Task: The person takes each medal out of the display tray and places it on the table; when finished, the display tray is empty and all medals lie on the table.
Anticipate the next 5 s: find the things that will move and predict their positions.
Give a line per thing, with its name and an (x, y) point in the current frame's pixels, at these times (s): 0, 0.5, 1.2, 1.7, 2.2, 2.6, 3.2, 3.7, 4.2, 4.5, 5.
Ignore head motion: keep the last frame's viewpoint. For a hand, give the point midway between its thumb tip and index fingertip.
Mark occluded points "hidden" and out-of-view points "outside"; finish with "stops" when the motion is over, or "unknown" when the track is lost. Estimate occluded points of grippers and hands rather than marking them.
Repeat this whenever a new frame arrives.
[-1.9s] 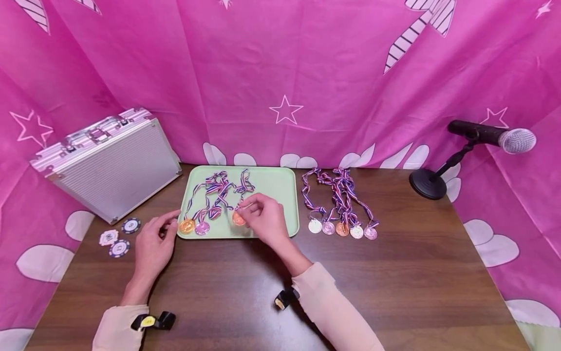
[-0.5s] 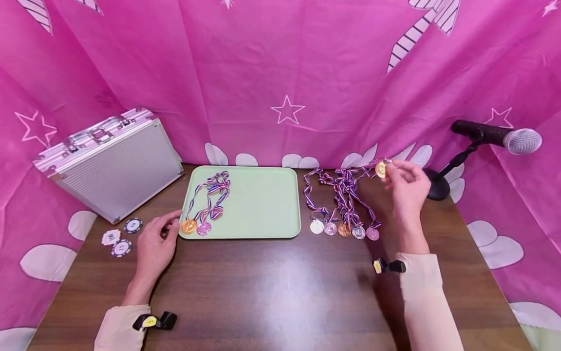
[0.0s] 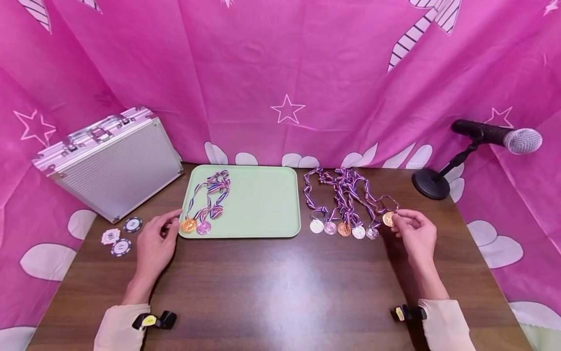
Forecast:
bronze medal with striped ribbon: (389, 219) (386, 233) stops
silver medal with striped ribbon: (203, 227) (203, 227) (203, 227) (203, 227) (203, 227) (203, 227) (203, 227) (203, 227) (203, 227) (207, 226) (223, 224)
right hand: (382, 212) (379, 227) (383, 225) (348, 223) (300, 231) (266, 232) (230, 228) (199, 225) (193, 223) (197, 225) (214, 220)

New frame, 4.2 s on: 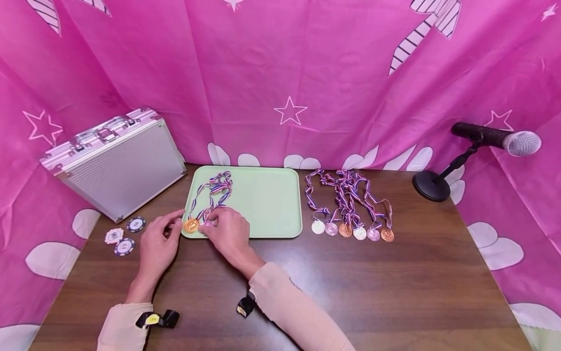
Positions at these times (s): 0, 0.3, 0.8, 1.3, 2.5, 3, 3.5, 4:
silver medal with striped ribbon: (206, 227) (209, 226) (226, 224) (254, 207) (315, 168) (396, 127) (396, 201) (402, 234)
right hand: (196, 223) (200, 225) (217, 220) (246, 199) (309, 161) (388, 123) (388, 195) (393, 227)

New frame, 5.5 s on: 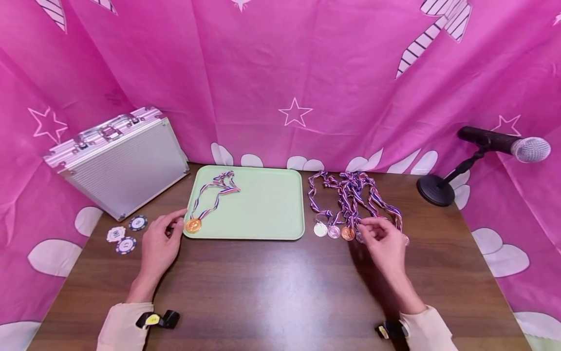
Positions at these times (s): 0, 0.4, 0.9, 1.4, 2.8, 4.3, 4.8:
gold medal with striped ribbon: (194, 225) (194, 225) (194, 225) (194, 225) (200, 227) (246, 221) (280, 196)
right hand: (350, 224) (294, 230) (250, 230) (217, 225) (202, 219) (239, 214) (274, 187)

